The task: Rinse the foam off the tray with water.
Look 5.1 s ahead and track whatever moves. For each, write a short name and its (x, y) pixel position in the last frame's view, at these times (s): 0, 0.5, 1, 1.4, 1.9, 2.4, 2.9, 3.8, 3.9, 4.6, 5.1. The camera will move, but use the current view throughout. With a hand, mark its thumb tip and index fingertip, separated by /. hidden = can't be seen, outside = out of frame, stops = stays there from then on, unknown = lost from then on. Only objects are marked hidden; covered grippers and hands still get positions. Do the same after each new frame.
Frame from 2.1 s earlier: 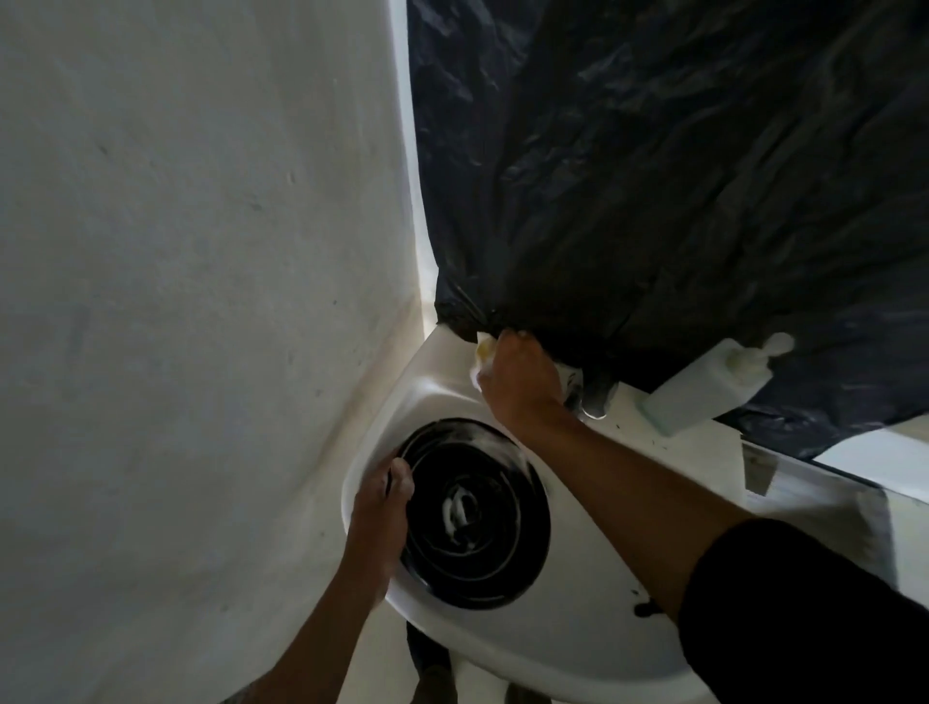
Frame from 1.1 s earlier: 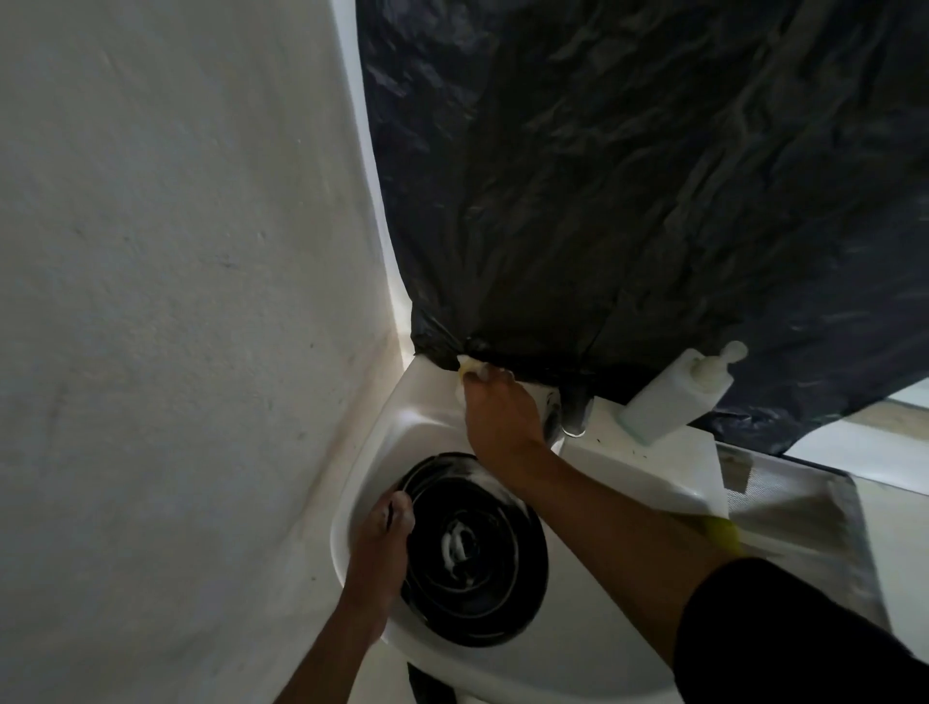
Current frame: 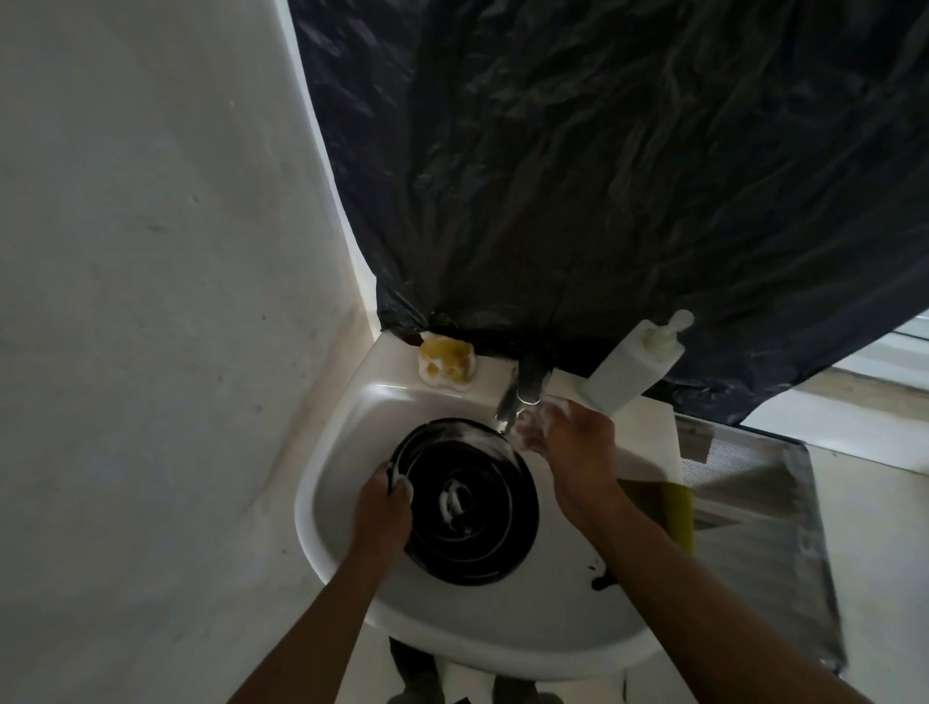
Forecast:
round black tray: (463, 502) (466, 501) (461, 501) (458, 500) (458, 494) (468, 494) (472, 496) (456, 498) (455, 497) (457, 498) (502, 503)
left hand: (400, 482)/(403, 466) (403, 478)/(408, 463) (396, 477)/(403, 463) (395, 475)/(402, 461) (399, 463)/(402, 449) (407, 476)/(416, 472) (413, 481)/(416, 475) (404, 491)/(398, 462) (416, 487)/(398, 453) (397, 509)/(393, 475) (446, 506)/(436, 490)
right hand: (540, 420)/(518, 412) (554, 409)/(537, 408) (545, 383)/(525, 399) (537, 391)/(520, 400) (536, 395)/(519, 408) (541, 391)/(527, 407) (542, 388)/(527, 403) (495, 464)/(492, 460) (489, 462)/(486, 460) (502, 453)/(507, 461) (551, 454)/(561, 465)

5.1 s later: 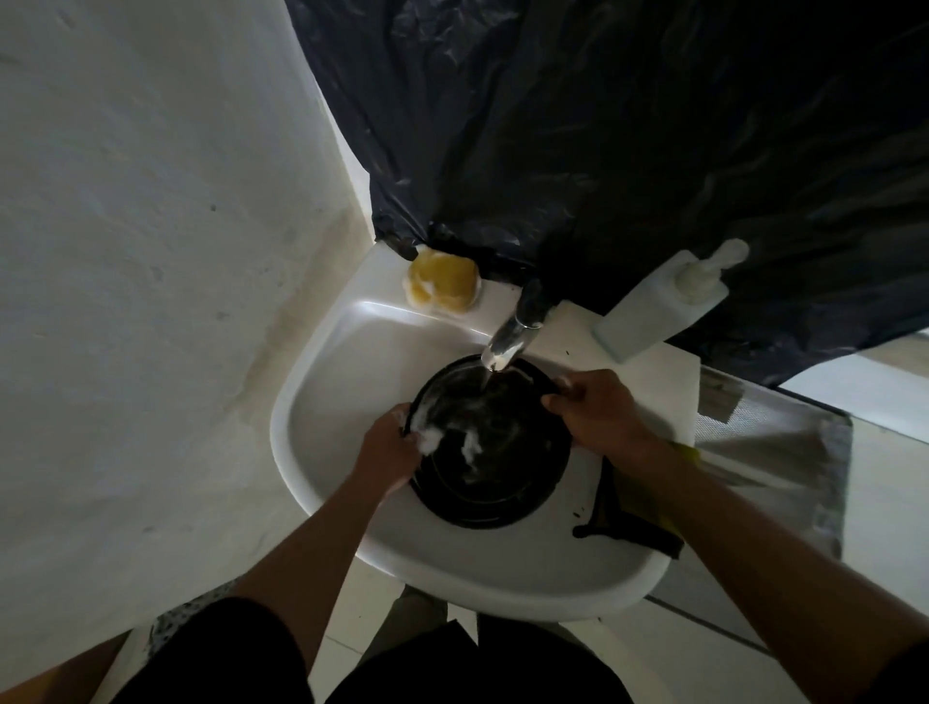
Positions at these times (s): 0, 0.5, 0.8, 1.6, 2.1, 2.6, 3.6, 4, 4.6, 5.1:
round black tray: (488, 441) (506, 442) (485, 434) (437, 417) (436, 421) (453, 445) (507, 444) (534, 431) (464, 416) (428, 407)
left hand: (428, 437)/(423, 419) (431, 440)/(437, 421) (413, 432)/(413, 412) (372, 416)/(367, 385) (375, 408)/(372, 372) (374, 423)/(381, 397) (455, 432)/(443, 424) (465, 389)/(464, 377) (397, 390)/(401, 374) (393, 388)/(382, 356)
right hand: (547, 397)/(556, 410) (563, 400)/(571, 412) (546, 398)/(551, 407) (501, 394)/(510, 401) (504, 395)/(500, 398) (485, 401)/(479, 385) (548, 421)/(540, 367) (578, 413)/(561, 356) (519, 384)/(522, 394) (469, 383)/(470, 384)

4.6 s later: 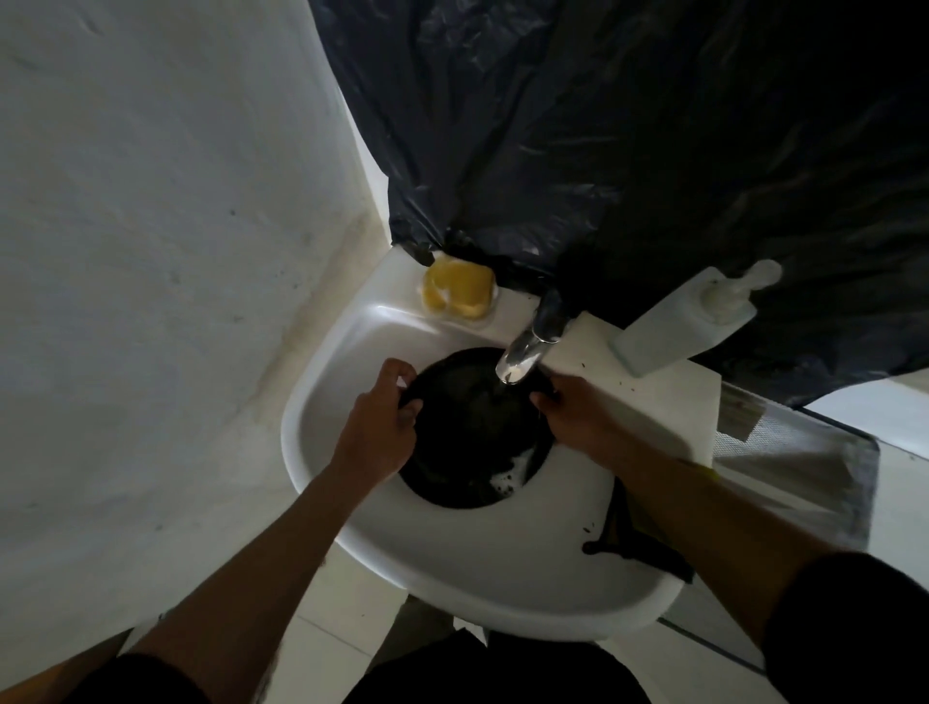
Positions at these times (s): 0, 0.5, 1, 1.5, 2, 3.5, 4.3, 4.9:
round black tray: (476, 427) (441, 417) (459, 442) (520, 458) (553, 465) (422, 419) (459, 440) (528, 452)
left hand: (410, 399)/(415, 383) (407, 399)/(397, 366) (384, 417)/(382, 397) (438, 417)/(452, 413) (492, 407)/(492, 427) (349, 418)/(358, 415) (385, 412)/(389, 426) (502, 409)/(496, 417)
right hand: (533, 395)/(536, 405) (482, 392)/(484, 393) (511, 403)/(502, 393) (580, 448)/(571, 388) (600, 455)/(597, 387) (490, 380)/(475, 392) (516, 385)/(510, 411) (572, 430)/(564, 417)

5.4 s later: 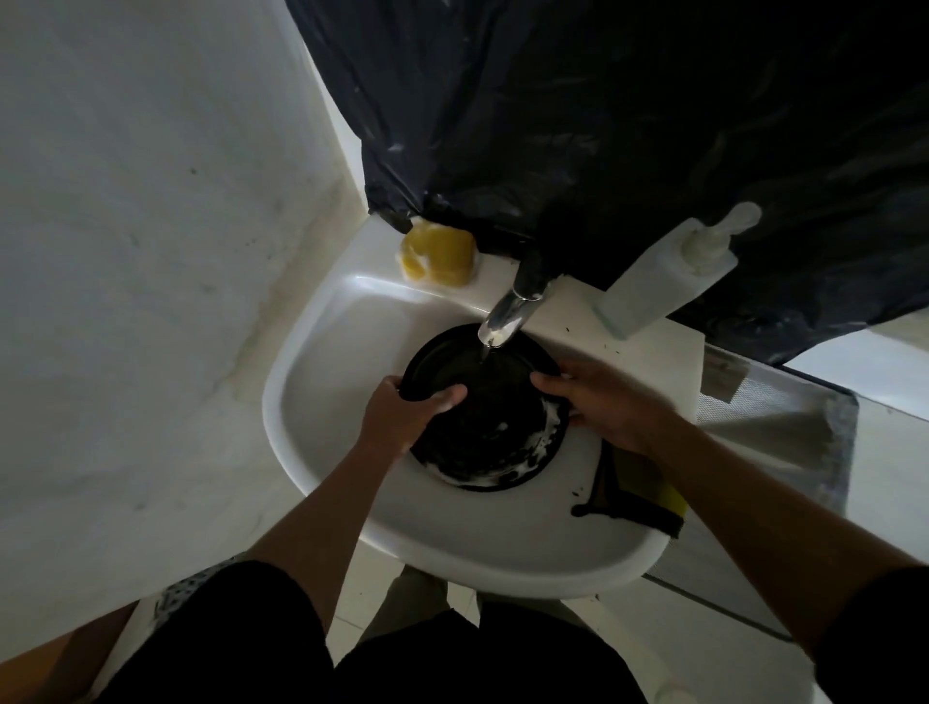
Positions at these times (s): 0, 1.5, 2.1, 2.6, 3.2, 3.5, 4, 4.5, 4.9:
round black tray: (485, 408) (481, 406) (520, 423) (492, 431) (450, 430) (450, 418) (454, 420) (481, 413) (477, 417)
left hand: (463, 390)/(420, 391) (415, 369)/(415, 380) (510, 345)/(468, 346) (501, 345)/(446, 375) (378, 375)/(412, 373) (372, 353)/(409, 357) (371, 360)/(410, 373) (463, 354)/(437, 344) (520, 371)/(497, 345)
right hand: (531, 376)/(529, 371) (513, 365)/(511, 367) (571, 381)/(553, 383) (531, 372)/(534, 385) (379, 367)/(389, 345) (386, 370)/(380, 345) (468, 325)/(482, 351) (525, 336)/(507, 343) (545, 357)/(518, 364)

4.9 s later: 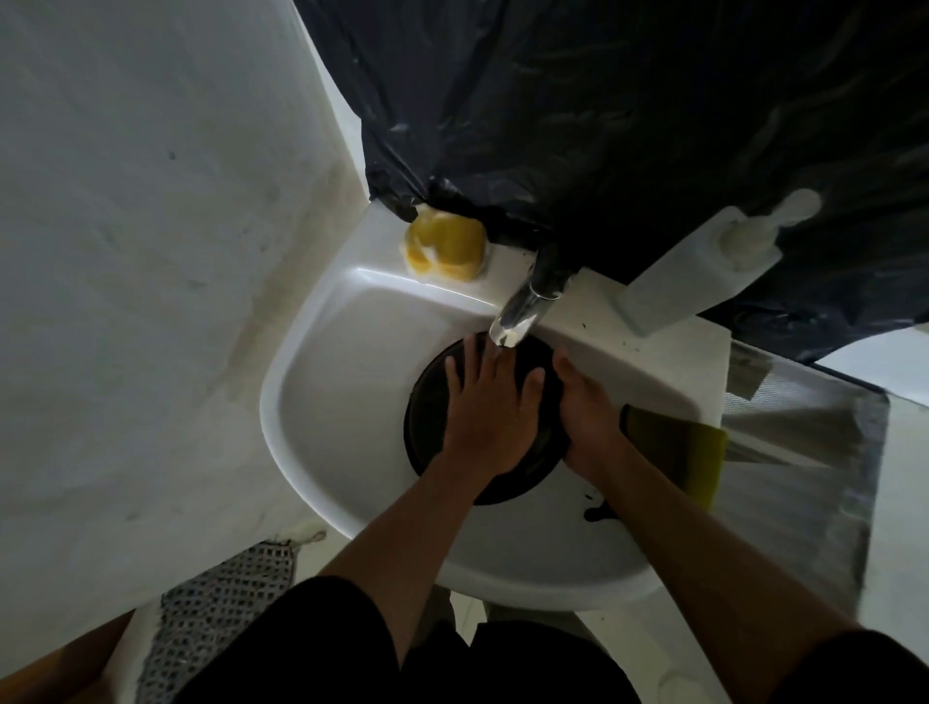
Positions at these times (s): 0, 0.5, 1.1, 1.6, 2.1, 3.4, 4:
round black tray: (486, 418) (490, 431) (472, 411) (459, 409) (460, 414) (458, 404) (455, 394)
left hand: (533, 370)/(507, 341) (478, 359)/(448, 394) (387, 344)/(395, 389) (375, 337)/(381, 377) (378, 346)/(373, 368) (366, 332)/(389, 375) (390, 384)/(396, 372)
right hand: (559, 355)/(529, 362) (545, 347)/(532, 373) (417, 370)/(440, 324) (460, 371)/(457, 326) (519, 349)/(499, 368) (521, 350)/(517, 383) (530, 358)/(500, 370)

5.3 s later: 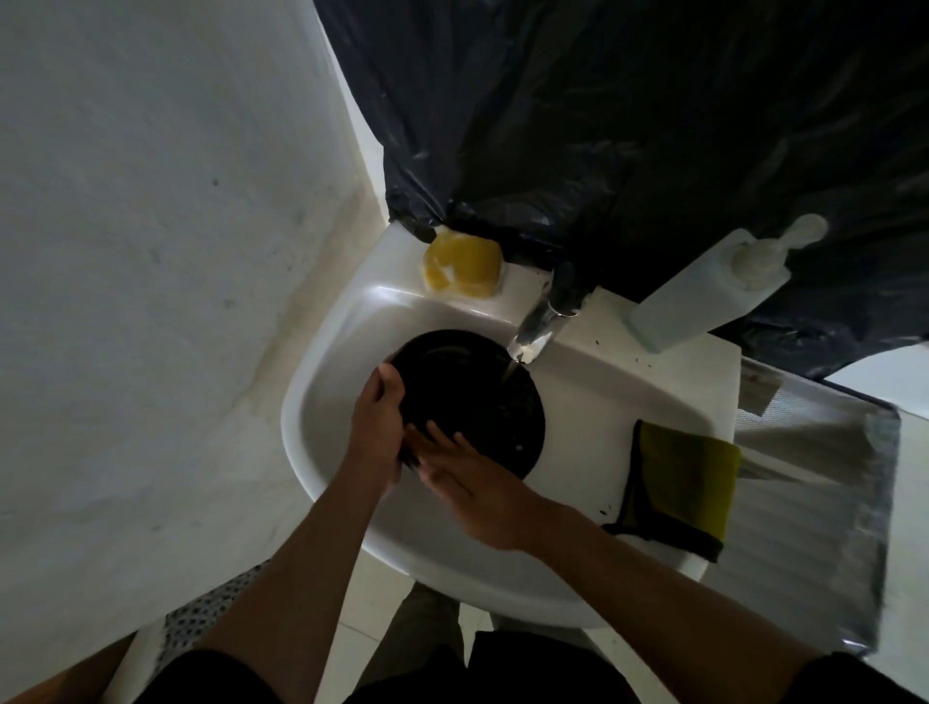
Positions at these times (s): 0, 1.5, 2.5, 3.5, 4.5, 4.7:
round black tray: (463, 408) (459, 424) (451, 420) (515, 436) (469, 435) (463, 433)
left hand: (389, 361)/(413, 355) (388, 372)/(408, 362) (392, 383)/(398, 370) (559, 477)/(577, 429) (424, 412)/(452, 395) (417, 408)/(445, 395)
right hand: (429, 466)/(404, 430) (477, 420)/(487, 377) (506, 440)/(507, 388) (586, 441)/(577, 382) (497, 370)/(530, 374) (465, 363)/(518, 357)

